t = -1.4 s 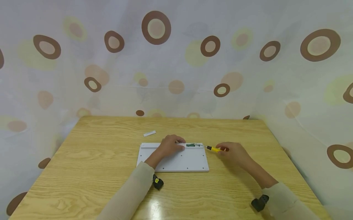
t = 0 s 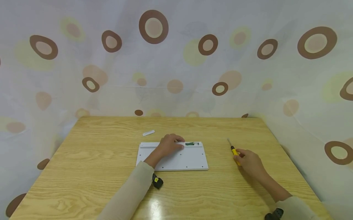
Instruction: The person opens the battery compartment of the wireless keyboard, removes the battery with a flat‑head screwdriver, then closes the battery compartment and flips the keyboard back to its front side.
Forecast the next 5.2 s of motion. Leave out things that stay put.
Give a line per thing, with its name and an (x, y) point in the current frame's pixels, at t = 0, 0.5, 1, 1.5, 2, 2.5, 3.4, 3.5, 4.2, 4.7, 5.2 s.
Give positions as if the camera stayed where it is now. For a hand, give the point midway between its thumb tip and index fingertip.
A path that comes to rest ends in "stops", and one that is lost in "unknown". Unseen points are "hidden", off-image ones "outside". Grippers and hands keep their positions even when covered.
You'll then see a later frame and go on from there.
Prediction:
left hand: (188, 142) (188, 142) (188, 142) (188, 142) (188, 142) (188, 142) (195, 142) (195, 143) (196, 142) (195, 139) (193, 137)
right hand: (236, 152) (236, 154) (237, 149) (217, 145) (205, 141) (202, 141) stops

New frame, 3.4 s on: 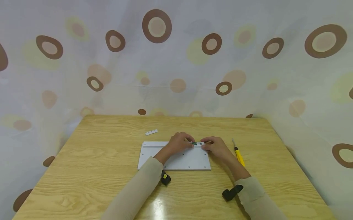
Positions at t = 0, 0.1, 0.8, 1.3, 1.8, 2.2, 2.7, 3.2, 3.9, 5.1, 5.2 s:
small green battery: (193, 143) (194, 144) (194, 143) (193, 139) (191, 139) (187, 137) (176, 134) (174, 135) stops
left hand: (198, 142) (198, 143) (199, 142) (198, 139) (196, 137) (191, 135) (181, 133) (178, 133) (178, 136) (177, 134) (175, 132)

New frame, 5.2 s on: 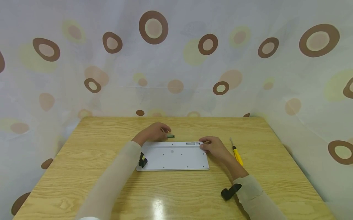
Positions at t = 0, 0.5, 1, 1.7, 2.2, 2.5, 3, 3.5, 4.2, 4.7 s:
white battery cover: (150, 132) (150, 132) (151, 132) (152, 133) (158, 132) (163, 132) (177, 136) (191, 139) (193, 142) (193, 143)
left hand: (173, 132) (159, 129) (156, 131) (158, 131) (164, 130) (168, 131) (180, 135) (194, 137) (198, 140) (197, 140)

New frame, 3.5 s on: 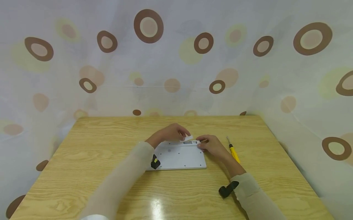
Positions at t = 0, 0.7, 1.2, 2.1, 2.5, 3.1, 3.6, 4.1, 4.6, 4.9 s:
white wireless keyboard: (170, 155) (170, 155) (170, 155) (170, 155) (170, 155) (170, 155) (170, 155) (170, 155) (174, 150) (179, 145)
white battery cover: (188, 138) (190, 141) (190, 142) (190, 142) (190, 142) (193, 142) hidden hidden hidden hidden
left hand: (191, 136) (194, 139) (194, 139) (194, 140) (193, 141) (197, 141) (202, 142) (203, 142) (206, 131) (206, 122)
right hand: (200, 141) (200, 141) (200, 141) (200, 141) (200, 141) (203, 141) (206, 153) (206, 158) (213, 151) (216, 143)

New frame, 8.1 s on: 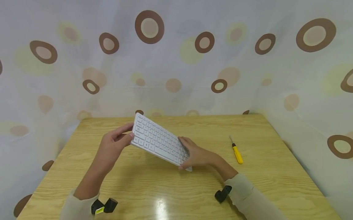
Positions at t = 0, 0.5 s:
white wireless keyboard: (162, 142) (169, 152)
left hand: (140, 128) (142, 147)
right hand: (183, 150) (192, 152)

